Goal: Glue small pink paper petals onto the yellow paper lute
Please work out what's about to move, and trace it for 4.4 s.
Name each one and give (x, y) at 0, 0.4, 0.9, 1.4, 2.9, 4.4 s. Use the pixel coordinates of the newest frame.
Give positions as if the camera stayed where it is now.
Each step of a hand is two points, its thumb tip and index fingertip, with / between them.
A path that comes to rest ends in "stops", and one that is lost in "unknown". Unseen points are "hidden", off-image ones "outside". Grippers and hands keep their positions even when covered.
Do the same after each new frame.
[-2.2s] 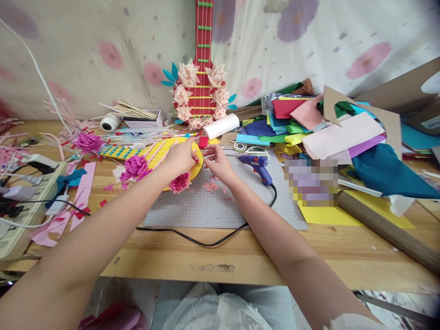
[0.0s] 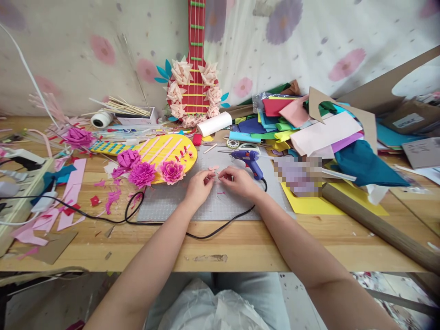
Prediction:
blue hot glue gun: (250, 159) (249, 158) (257, 154) (242, 170) (242, 169) (249, 160)
left hand: (213, 179)/(216, 176) (216, 176)/(215, 175) (212, 175)/(207, 173) (213, 174)/(206, 173) (213, 174)/(207, 174) (213, 171)/(212, 168)
right hand: (222, 179)/(219, 180) (252, 174)/(262, 175) (246, 161)/(247, 164) (234, 179)/(241, 182) (233, 178)/(239, 180) (228, 179)/(236, 176)

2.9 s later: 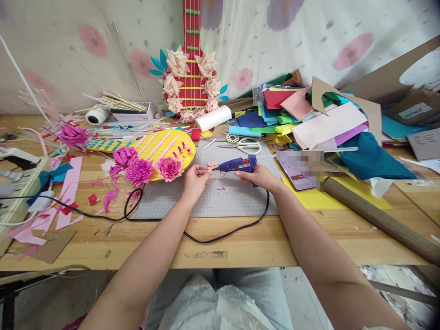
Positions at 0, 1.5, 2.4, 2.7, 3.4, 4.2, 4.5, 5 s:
blue hot glue gun: (242, 164) (249, 155) stops
small pink paper petal: (210, 169) (217, 167) (212, 166) (212, 167) (199, 158) (194, 154) stops
left hand: (212, 171)/(205, 170) (212, 167)/(211, 164) (213, 167)/(208, 164) (211, 166)/(200, 166) (191, 154)/(182, 150) (174, 147)/(173, 132) (180, 146)/(180, 132) (190, 156)/(189, 135)
right hand: (233, 174)/(239, 176) (227, 174)/(235, 172) (214, 169)/(217, 169) (209, 169)/(214, 166) (196, 157)/(203, 147) (192, 155)/(200, 146) (192, 154)/(201, 144) (193, 150)/(200, 142)

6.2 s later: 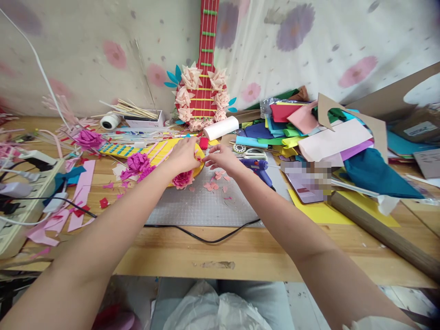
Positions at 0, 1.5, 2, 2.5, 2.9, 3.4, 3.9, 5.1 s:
left hand: (200, 162)/(200, 144) (196, 161)/(195, 162) (198, 162)/(197, 163) (199, 161)/(199, 162) (197, 162)/(197, 162) (199, 161)/(198, 162) (198, 162)/(197, 162) (196, 161)/(196, 153)
right hand: (205, 159)/(212, 151) (207, 162)/(204, 152) (206, 161)/(203, 151) (206, 162)/(204, 151) (206, 162)/(204, 151) (206, 162)/(204, 150) (205, 163)/(204, 152) (197, 162)/(207, 151)

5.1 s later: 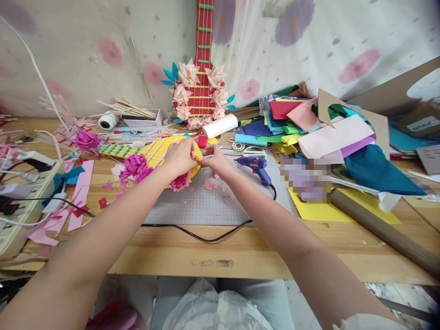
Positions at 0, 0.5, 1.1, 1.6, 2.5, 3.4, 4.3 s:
left hand: (195, 160)/(194, 152) (193, 161)/(194, 152) (215, 151)/(218, 152) (218, 175)/(220, 177) (218, 173)/(220, 176) (225, 178)/(225, 178) (220, 175)/(219, 174)
right hand: (195, 161)/(206, 150) (195, 161)/(205, 151) (229, 179)/(225, 180) (226, 186)/(226, 186) (227, 179)/(232, 173) (228, 176)/(231, 173) (249, 169)/(251, 172)

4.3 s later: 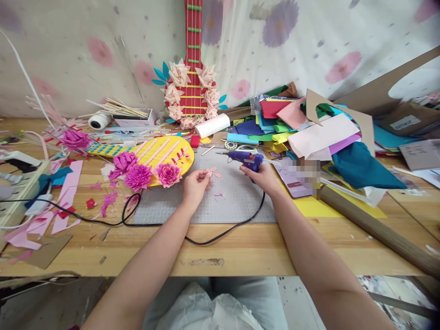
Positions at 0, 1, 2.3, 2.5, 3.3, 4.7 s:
blue hot glue gun: (250, 160) (238, 171) (239, 171) (239, 171) (241, 169) (247, 162)
right hand: (240, 167)/(243, 170) (230, 178)/(235, 182) (230, 178)/(235, 181) (231, 179)/(234, 181) (233, 176)/(237, 181) (215, 165)/(219, 167)

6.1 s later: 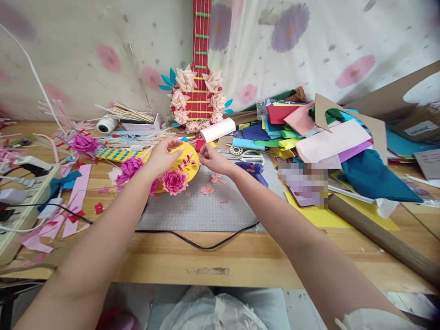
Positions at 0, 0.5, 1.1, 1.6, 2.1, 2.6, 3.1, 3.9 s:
left hand: (183, 151)/(183, 145) (179, 151)/(179, 147) (176, 153)/(176, 149) stops

